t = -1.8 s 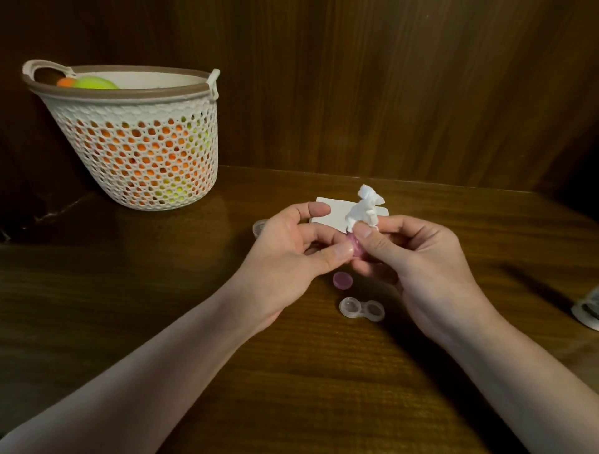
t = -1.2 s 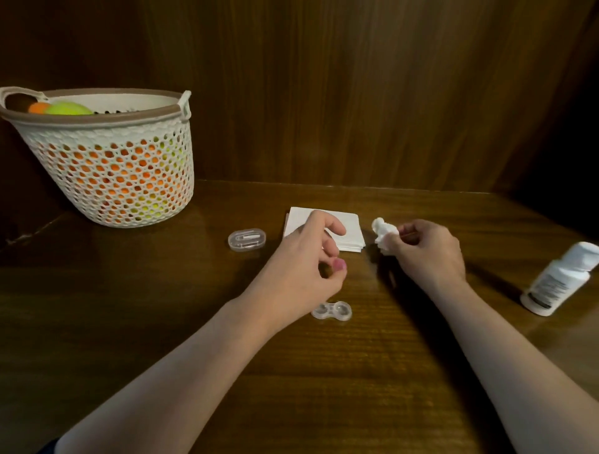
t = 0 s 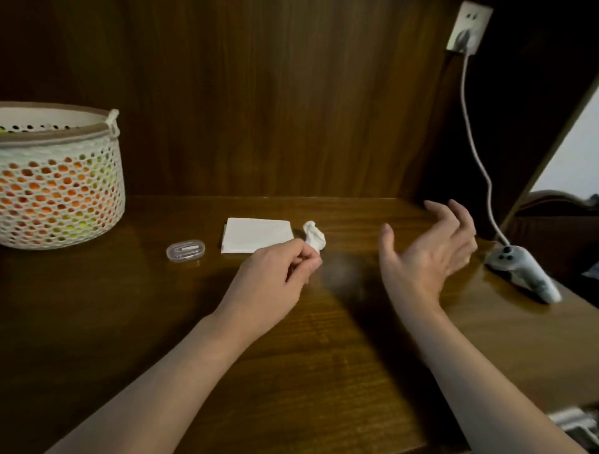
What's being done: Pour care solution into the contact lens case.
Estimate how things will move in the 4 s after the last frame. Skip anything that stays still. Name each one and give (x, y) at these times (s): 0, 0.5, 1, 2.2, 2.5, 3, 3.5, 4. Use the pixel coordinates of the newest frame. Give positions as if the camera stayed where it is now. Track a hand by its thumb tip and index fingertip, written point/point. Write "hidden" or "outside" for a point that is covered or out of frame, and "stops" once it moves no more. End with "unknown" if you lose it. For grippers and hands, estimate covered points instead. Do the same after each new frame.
white care solution bottle: hidden (396, 250) (282, 217) (262, 247) (250, 263) (248, 259) (258, 240) (289, 263)
left hand: (319, 262)/(322, 265) (323, 263)/(311, 290) (235, 227)/(233, 232) (252, 235)/(248, 254) (251, 238)/(247, 268) (231, 229)/(239, 275) (237, 229)/(252, 257) (265, 252)/(268, 277)
right hand: (391, 229)/(430, 209) (376, 254)/(395, 241) (262, 218)/(277, 225) (239, 260)/(260, 257) (236, 281)/(242, 263) (239, 278)/(242, 265) (282, 241)/(266, 230) (308, 228)/(300, 233)

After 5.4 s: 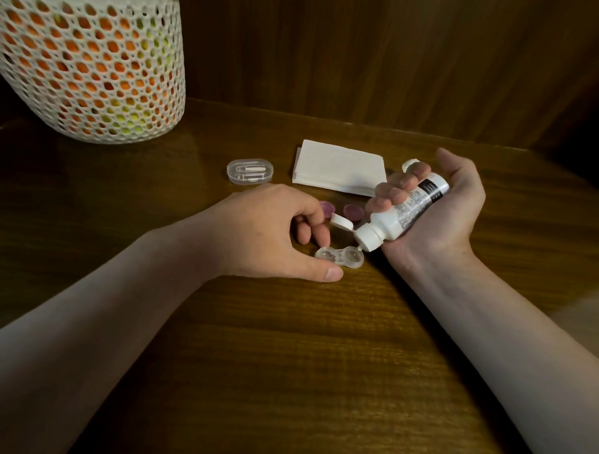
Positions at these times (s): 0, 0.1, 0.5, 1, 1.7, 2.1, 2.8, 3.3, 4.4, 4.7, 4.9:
white care solution bottle: (403, 212) (402, 212) (401, 212) (400, 213) (400, 215) (400, 215) (391, 187) (377, 200) stops
left hand: (343, 273)/(325, 249) (341, 273)/(325, 249) (336, 270)/(324, 245) (331, 269)/(321, 245) (328, 269)/(320, 249) (328, 270)/(320, 249) (332, 268)/(324, 245) (323, 275)/(315, 240) stops
right hand: (431, 151)/(419, 176) (429, 152)/(418, 177) (426, 153)/(417, 178) (425, 155)/(419, 179) (423, 158)/(420, 181) (421, 158)/(419, 180) (423, 120)/(407, 149) (400, 132)/(390, 163) (396, 136)/(391, 165) stops

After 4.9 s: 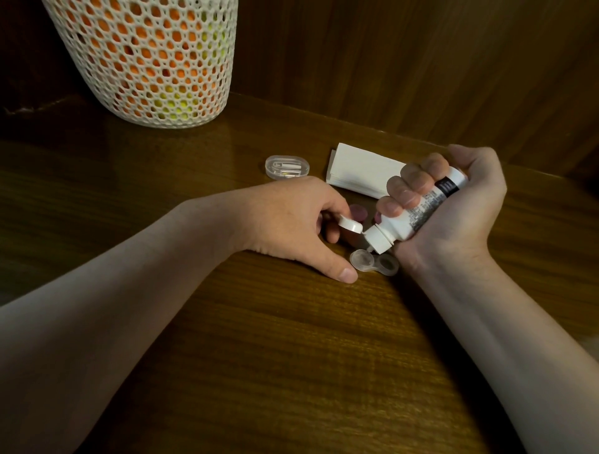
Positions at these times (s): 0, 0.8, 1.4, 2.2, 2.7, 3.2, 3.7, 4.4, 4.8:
white care solution bottle: (416, 210) (424, 206) (448, 211) stops
left hand: (356, 274)/(346, 244) (359, 272)/(348, 244) (377, 272)/(359, 247) stops
right hand: (441, 150)/(441, 176) (454, 149)/(448, 174) (477, 155)/(474, 179) (476, 157)/(474, 180) (476, 157)/(474, 180) (477, 156)/(474, 179) (475, 156)/(475, 180) stops

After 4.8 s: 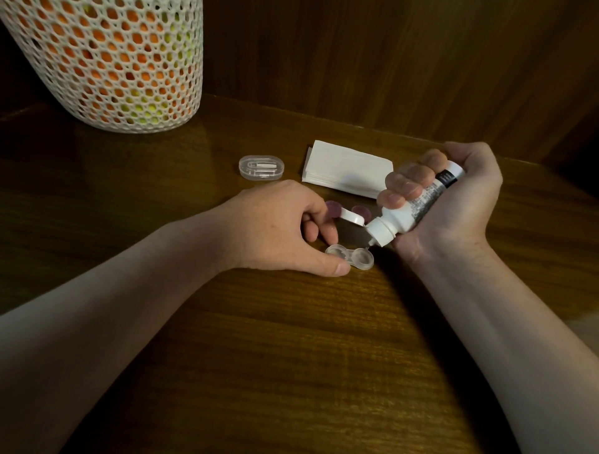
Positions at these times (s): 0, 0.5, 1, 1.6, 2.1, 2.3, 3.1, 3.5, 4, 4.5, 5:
white care solution bottle: (416, 203) (414, 203) (395, 204) (394, 203) (393, 203) (393, 203) (394, 201) (394, 200) (394, 201) (441, 189) (419, 198)
left hand: (347, 268)/(333, 246) (340, 269)/(332, 245) (331, 271)/(324, 242) (330, 270)/(323, 241) (330, 269)/(326, 238) (330, 271)/(327, 238) (330, 269)/(326, 238) (330, 269)/(325, 239) (331, 271)/(325, 239) (346, 272)/(338, 241) (352, 267)/(335, 246)
right hand: (438, 147)/(439, 171) (438, 149)/(436, 169) (426, 142)/(413, 169) (420, 145)/(412, 170) (418, 145)/(413, 171) (419, 144)/(414, 169) (418, 145)/(415, 168) (418, 144)/(414, 166) (417, 146)/(413, 169) (472, 140)/(464, 158) (443, 140)/(436, 160)

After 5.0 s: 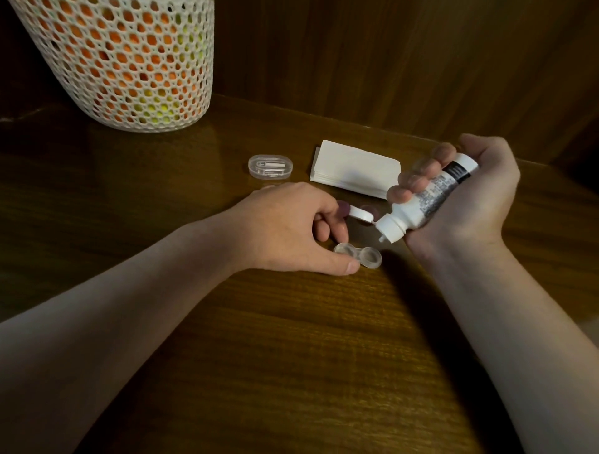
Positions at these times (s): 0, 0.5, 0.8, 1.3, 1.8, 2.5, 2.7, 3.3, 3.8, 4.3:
white care solution bottle: (428, 198) (426, 200) (424, 200) (425, 198) (425, 199) (425, 199) (425, 199) (424, 198) (407, 201) (403, 200)
left hand: (360, 266)/(343, 244) (359, 267)/(342, 246) (360, 267)/(342, 245) (360, 267)/(344, 245) (362, 267)/(344, 245) (360, 267)/(344, 245) (360, 267)/(344, 244) (359, 268)/(343, 246) (345, 269)/(332, 239) (345, 271)/(333, 240)
right hand: (452, 141)/(445, 160) (449, 143)/(444, 164) (449, 144)/(444, 165) (451, 142)/(445, 163) (451, 141)/(447, 164) (449, 141)/(446, 163) (450, 142)/(447, 164) (445, 142)/(442, 163) (439, 140)/(427, 167) (433, 138)/(424, 167)

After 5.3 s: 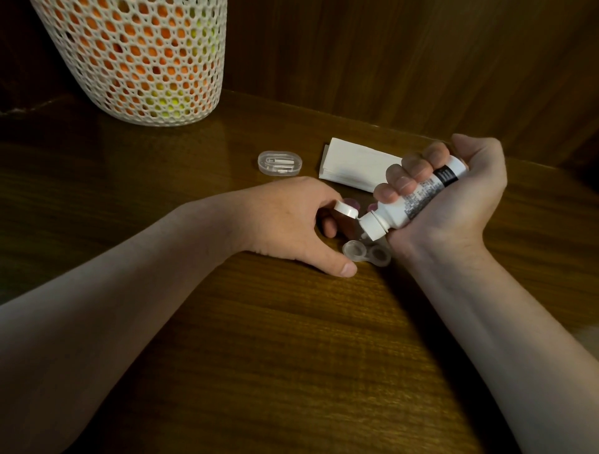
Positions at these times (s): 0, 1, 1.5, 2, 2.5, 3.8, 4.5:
white care solution bottle: (415, 198) (414, 198) (415, 198) (450, 185) (438, 198) stops
left hand: (354, 268)/(339, 237) (353, 267)/(342, 236) (355, 268)/(341, 237) (358, 265)/(356, 236) (365, 264)/(354, 238) stops
right hand: (444, 139)/(437, 164) (445, 140)/(439, 165) (444, 139)/(437, 165) (481, 137)/(475, 154) (462, 142)/(459, 164) stops

